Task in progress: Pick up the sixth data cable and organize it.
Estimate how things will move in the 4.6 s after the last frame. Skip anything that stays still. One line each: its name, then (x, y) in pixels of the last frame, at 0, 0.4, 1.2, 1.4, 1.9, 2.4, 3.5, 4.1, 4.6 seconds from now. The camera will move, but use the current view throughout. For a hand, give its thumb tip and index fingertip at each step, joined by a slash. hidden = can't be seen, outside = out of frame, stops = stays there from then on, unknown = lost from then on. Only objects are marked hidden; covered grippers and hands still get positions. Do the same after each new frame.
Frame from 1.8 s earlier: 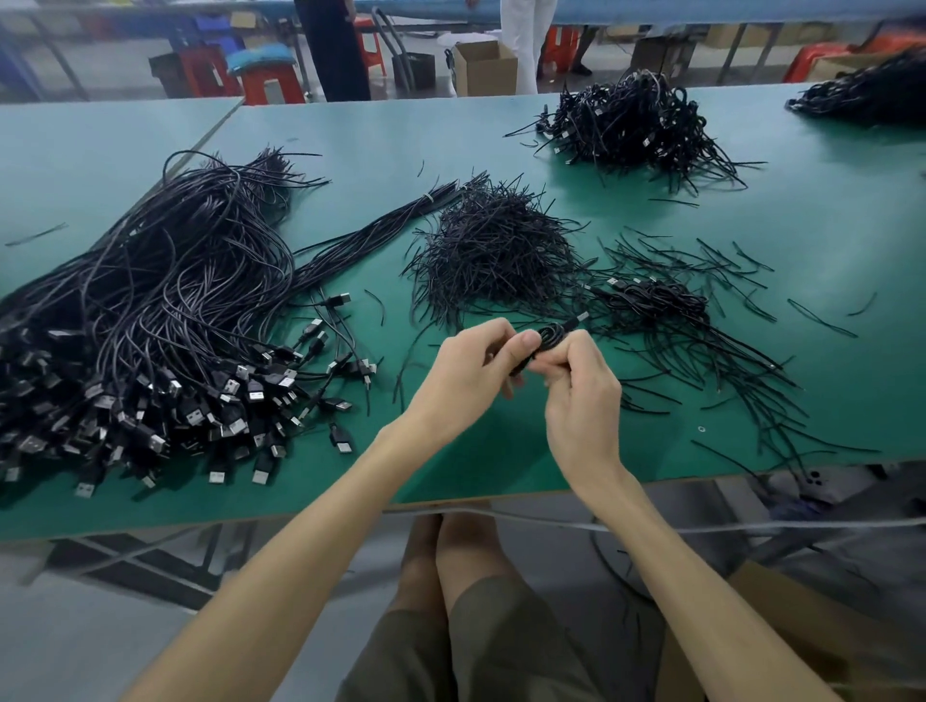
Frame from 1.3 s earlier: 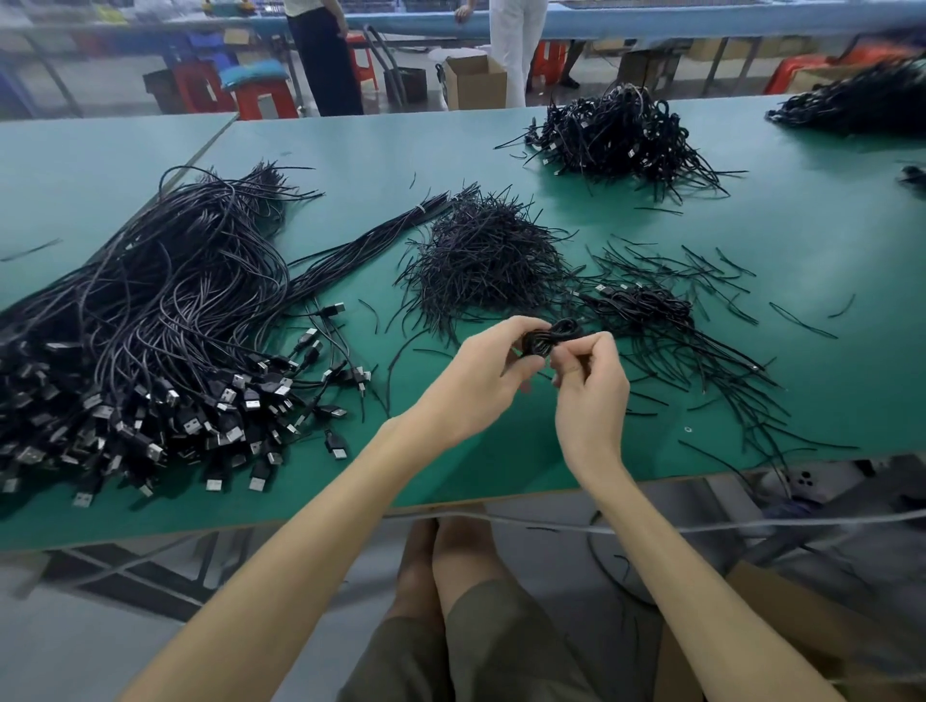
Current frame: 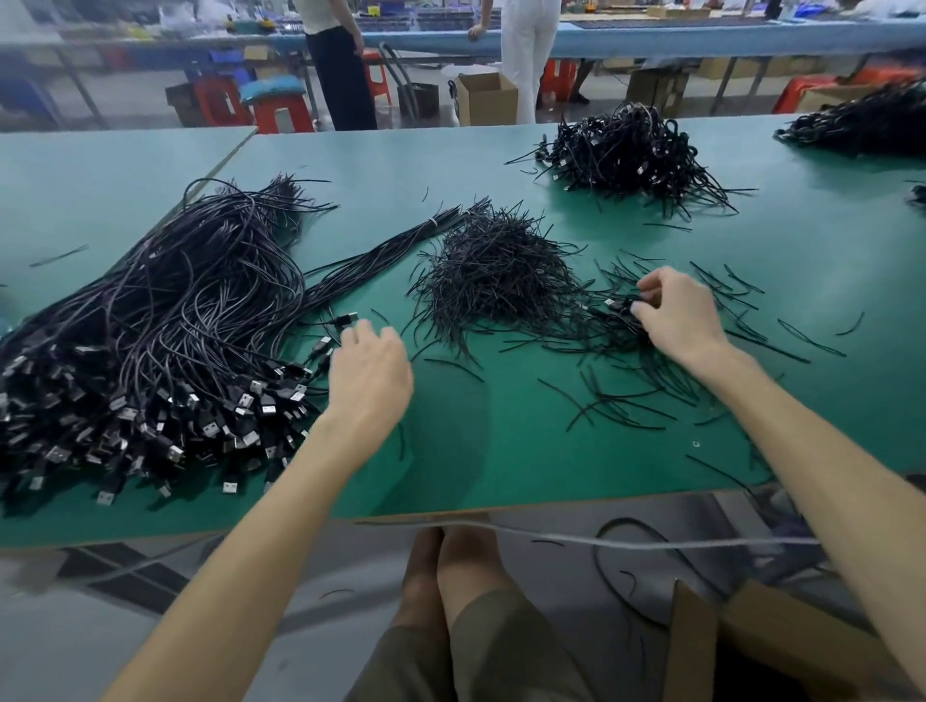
black USB data cable: hidden (343, 414) (444, 395) (454, 382) (488, 366) (462, 367) (448, 353) (458, 355) (415, 341)
left hand: (401, 358)/(383, 354) (376, 375)/(348, 365) (453, 409)/(476, 422) (476, 402)/(481, 392) (465, 377)/(494, 373) (451, 318)/(487, 344) (433, 305)/(482, 307) (468, 355)/(476, 367) (408, 288)/(447, 306)
right hand: (635, 308)/(640, 289) (608, 339)/(616, 302) (468, 410)/(442, 395) (489, 403)/(457, 407) (468, 386)/(458, 439) (465, 396)/(476, 444) (462, 375)/(463, 408) (492, 339)/(478, 340) (494, 390)/(480, 395)

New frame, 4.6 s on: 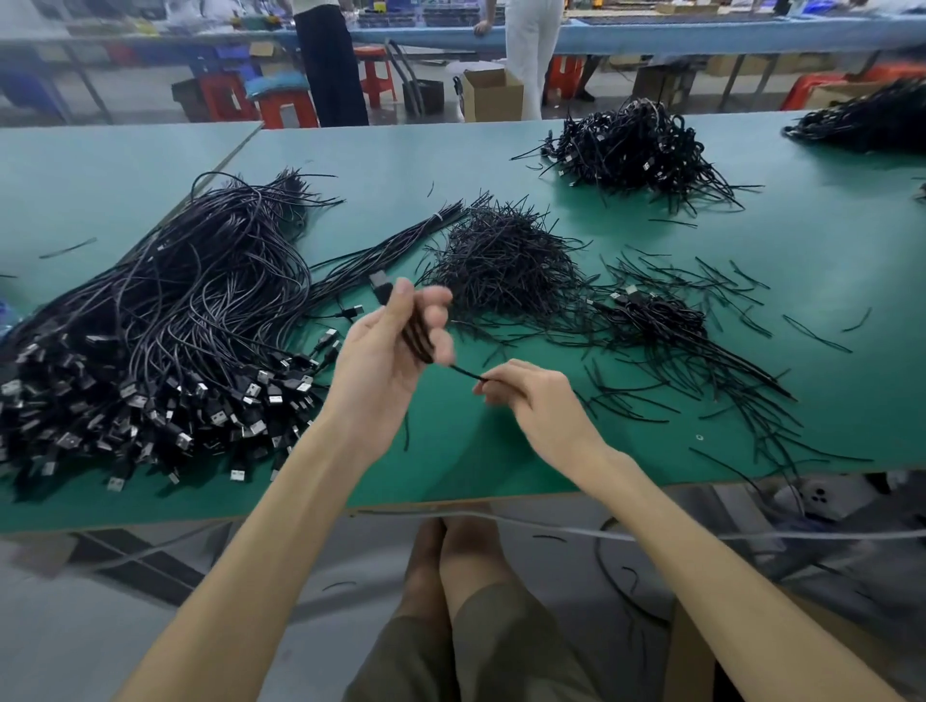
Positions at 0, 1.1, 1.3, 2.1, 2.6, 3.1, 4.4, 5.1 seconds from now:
black USB data cable: (418, 337) (452, 359) (459, 360) (469, 376) (479, 380) (477, 379) (461, 359) (452, 355)
left hand: (411, 284)/(450, 302) (430, 319)/(457, 327) (434, 316)/(454, 340) (476, 370)/(488, 388) (467, 382)/(483, 392) (475, 390)/(483, 384) (444, 351)/(453, 390) (436, 356)/(451, 388)
right hand: (497, 387)/(483, 393) (463, 368)/(483, 381) (466, 368)/(501, 369) (464, 393)/(478, 398) (468, 396)/(467, 381) (484, 395)/(490, 386) (537, 385)/(558, 357) (519, 371)/(525, 379)

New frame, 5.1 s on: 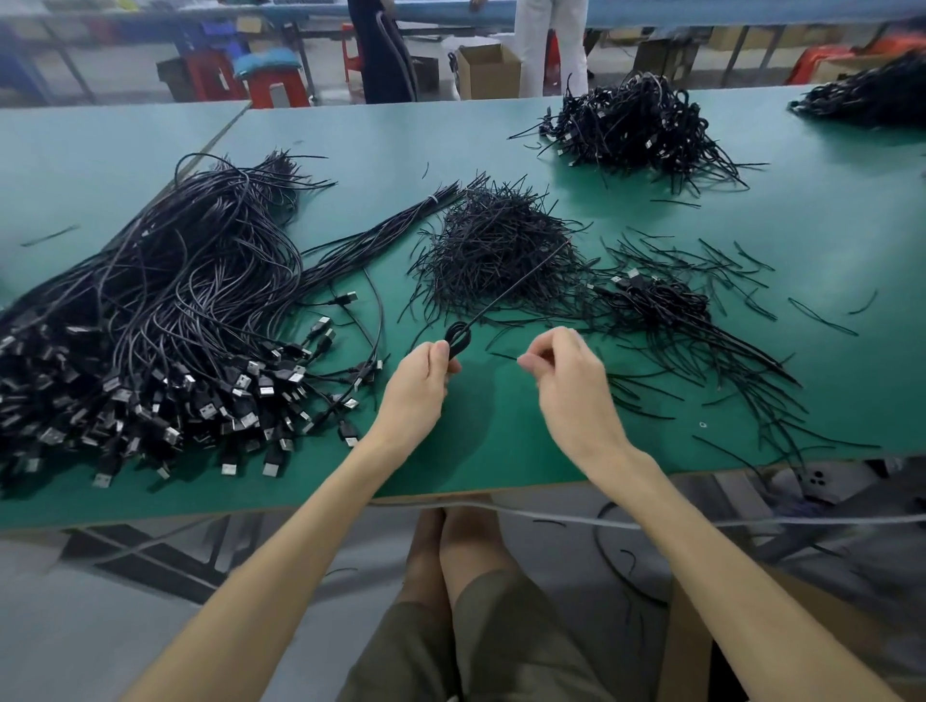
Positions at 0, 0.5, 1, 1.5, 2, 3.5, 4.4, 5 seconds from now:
black USB data cable: (454, 340) (468, 344) (454, 348) (458, 354) (459, 359) (475, 354) (503, 298) (497, 333)
black twist tie: (509, 358) (465, 362) hidden hidden hidden hidden hidden (499, 342)
left hand: (438, 341)/(453, 373) (448, 345)/(457, 378) (433, 338)/(436, 380) (437, 341)/(468, 376) (433, 343)/(429, 392) (461, 380)/(489, 332) (503, 294)/(492, 312) (474, 356)/(505, 308)
right hand: (523, 355)/(529, 363) (465, 342)/(485, 350) (447, 368)/(459, 340) (443, 370)/(442, 355) (453, 375)/(467, 382) (501, 363)/(503, 368) (516, 332)/(517, 340) (514, 349)/(518, 354)

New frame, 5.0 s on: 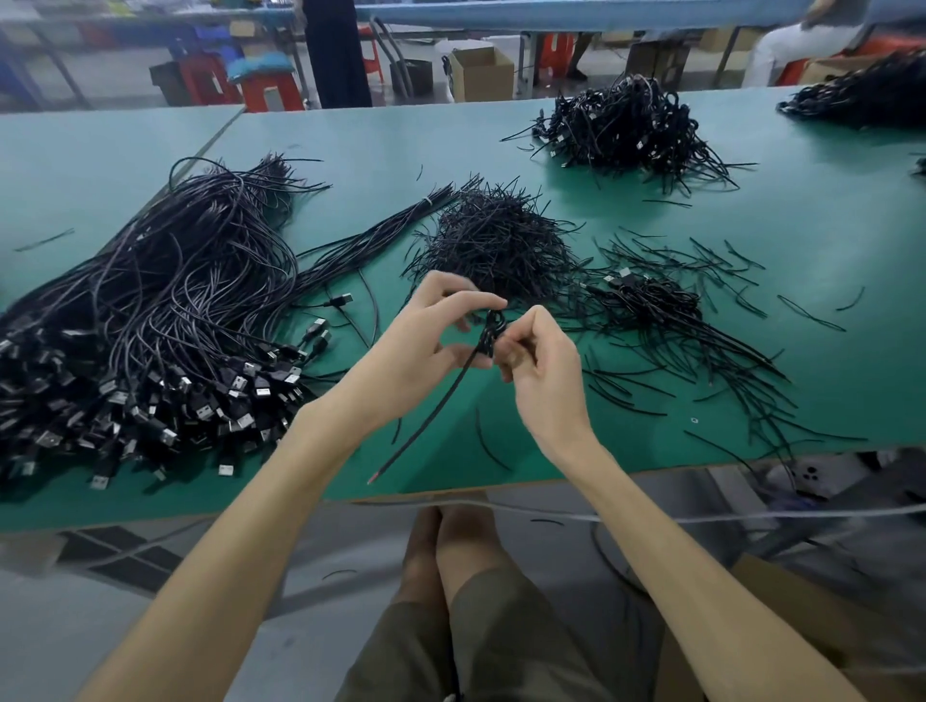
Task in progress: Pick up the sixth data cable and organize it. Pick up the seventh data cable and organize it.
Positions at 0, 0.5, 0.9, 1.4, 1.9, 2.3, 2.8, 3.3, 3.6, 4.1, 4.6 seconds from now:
black USB data cable: (491, 333) (484, 335) (464, 369) (487, 356) (505, 315) (493, 330) (504, 352) (612, 293) (624, 291) (634, 294) hidden
black USB data cable: hidden hidden hidden hidden hidden hidden hidden hidden hidden (330, 337) (433, 359)
left hand: (469, 356)/(498, 308) (492, 331)/(464, 345) (480, 328)/(479, 318) (465, 365)/(502, 342) (500, 315)/(457, 352) (492, 316)/(484, 331) (496, 354)/(501, 351) (372, 357)/(356, 354) (376, 350)/(359, 358) (323, 348)/(326, 336) (411, 358)/(442, 356)
right hand: (508, 349)/(512, 353) (504, 363)/(506, 365) (509, 370)/(495, 371) (523, 374)/(506, 363) (510, 354)/(505, 351) (512, 353)/(504, 354) (509, 351)/(494, 361) (621, 288)/(618, 287) (627, 312)/(635, 300) (574, 327)/(577, 308) (502, 345)/(496, 348)

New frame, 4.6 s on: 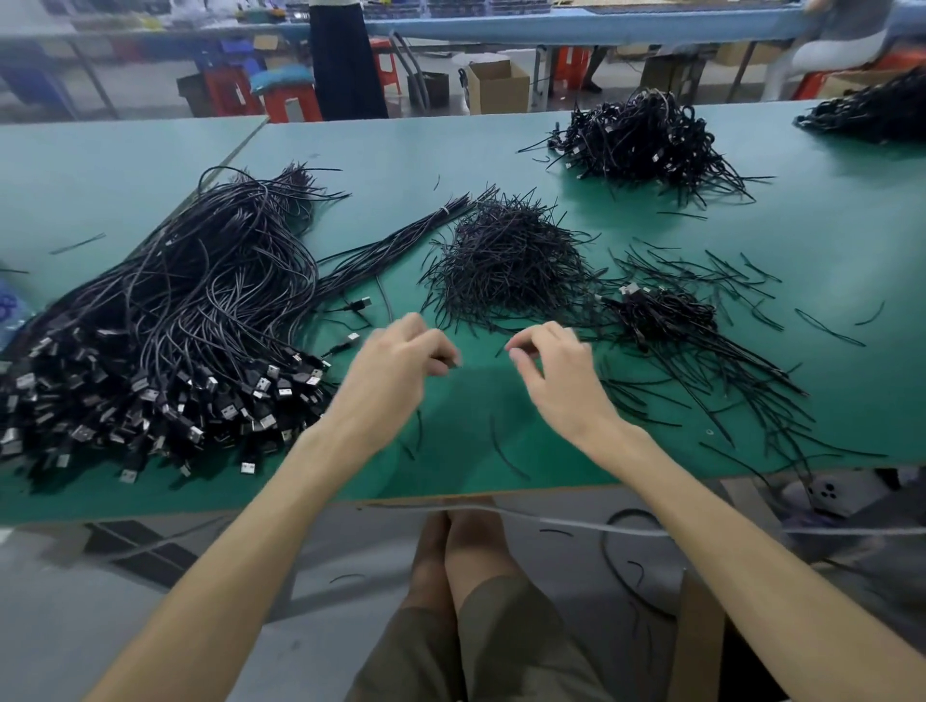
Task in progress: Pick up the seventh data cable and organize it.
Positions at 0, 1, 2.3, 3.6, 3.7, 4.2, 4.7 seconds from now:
black USB data cable: (446, 363) (442, 387) (492, 347) (492, 361) (500, 361) (456, 374) (505, 395)
left hand: (424, 362)/(455, 361) (403, 317)/(429, 334) (485, 352)/(496, 334) (498, 369)/(493, 400) (492, 360)/(502, 376) (446, 311)/(474, 332) (525, 403)/(513, 452)
right hand: (514, 351)/(508, 354) (470, 417)/(456, 425) (529, 341)/(529, 353) (505, 359)/(498, 349) (515, 361)/(512, 363) (464, 394)/(473, 404) (503, 375)/(553, 415)

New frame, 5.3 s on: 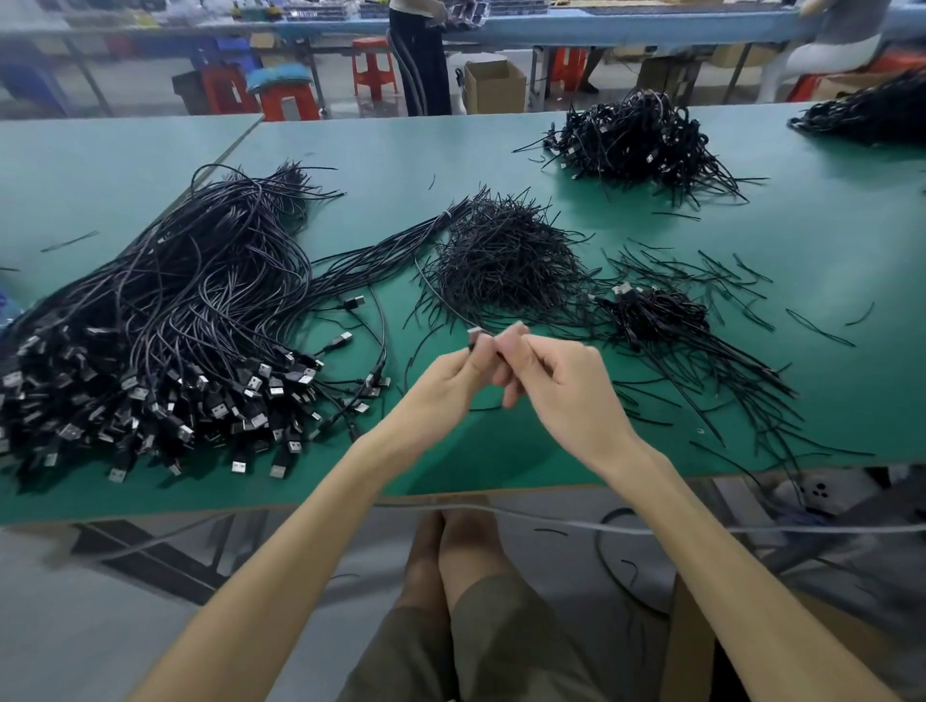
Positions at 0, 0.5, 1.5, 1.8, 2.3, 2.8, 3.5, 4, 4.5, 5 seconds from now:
black USB data cable: (477, 343) (439, 362) (483, 374) (472, 371) (438, 360) (476, 374) (486, 364) (487, 370) (479, 369) (490, 399)
left hand: (491, 334)/(519, 363) (453, 301)/(472, 363) (496, 373)/(501, 411) (465, 327)/(501, 337) (435, 318)/(450, 331) (470, 337)/(487, 363) (479, 370)/(492, 379) (481, 370)/(489, 375) (485, 372)/(496, 378) (488, 386)/(474, 402)
right hand: (501, 337)/(494, 382) (495, 385)/(521, 405) (501, 351)/(532, 367) (488, 349)/(489, 377) (464, 377)/(481, 376) (466, 386)/(474, 360) (477, 390)/(490, 340) (472, 398)/(482, 343) (498, 391)/(490, 345) (525, 410)/(502, 407)

